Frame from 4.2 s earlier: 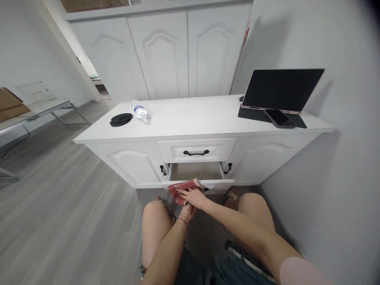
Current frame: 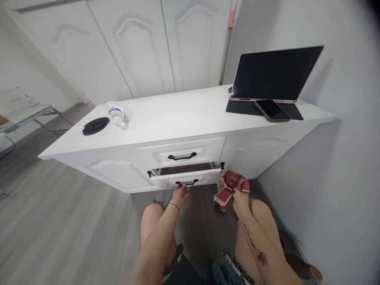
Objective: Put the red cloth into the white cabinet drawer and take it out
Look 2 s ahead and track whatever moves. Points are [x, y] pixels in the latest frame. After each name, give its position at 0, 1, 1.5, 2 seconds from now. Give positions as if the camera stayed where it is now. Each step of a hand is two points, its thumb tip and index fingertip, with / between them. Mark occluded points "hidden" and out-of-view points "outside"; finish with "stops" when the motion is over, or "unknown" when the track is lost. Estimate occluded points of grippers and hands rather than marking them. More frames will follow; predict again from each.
red cloth with cream trim: [230, 187] [207, 195] [194, 213] [193, 213]
left hand: [185, 184]/[183, 185] [192, 180]/[200, 183] [188, 220]/[188, 205] [185, 221]/[185, 206]

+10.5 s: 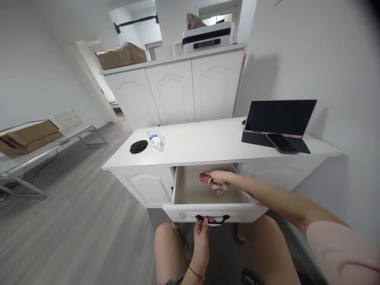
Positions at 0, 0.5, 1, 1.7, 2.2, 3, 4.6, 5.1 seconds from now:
red cloth with cream trim: [211, 181] [180, 196] [195, 193] [230, 192] [246, 197] [240, 208] hidden hidden
white drawer with black handle: [213, 213] [211, 199] stops
left hand: [206, 217]/[208, 220] [205, 204]/[205, 202] [201, 195]/[202, 194] [205, 204]/[205, 205] stops
right hand: [211, 185]/[205, 179] [183, 196]/[176, 195] [194, 201]/[183, 194] [232, 204]/[218, 195] [242, 209]/[235, 200] [235, 215]/[238, 205] unknown

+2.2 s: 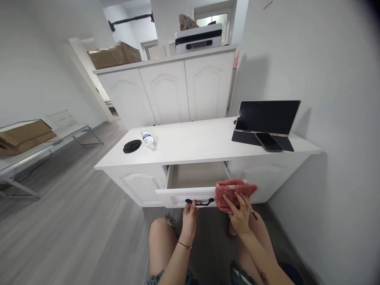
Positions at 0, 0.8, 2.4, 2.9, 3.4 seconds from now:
red cloth with cream trim: [233, 194] [229, 204] hidden hidden [237, 201]
right hand: [230, 205]/[223, 197] [224, 211]/[227, 201] unknown

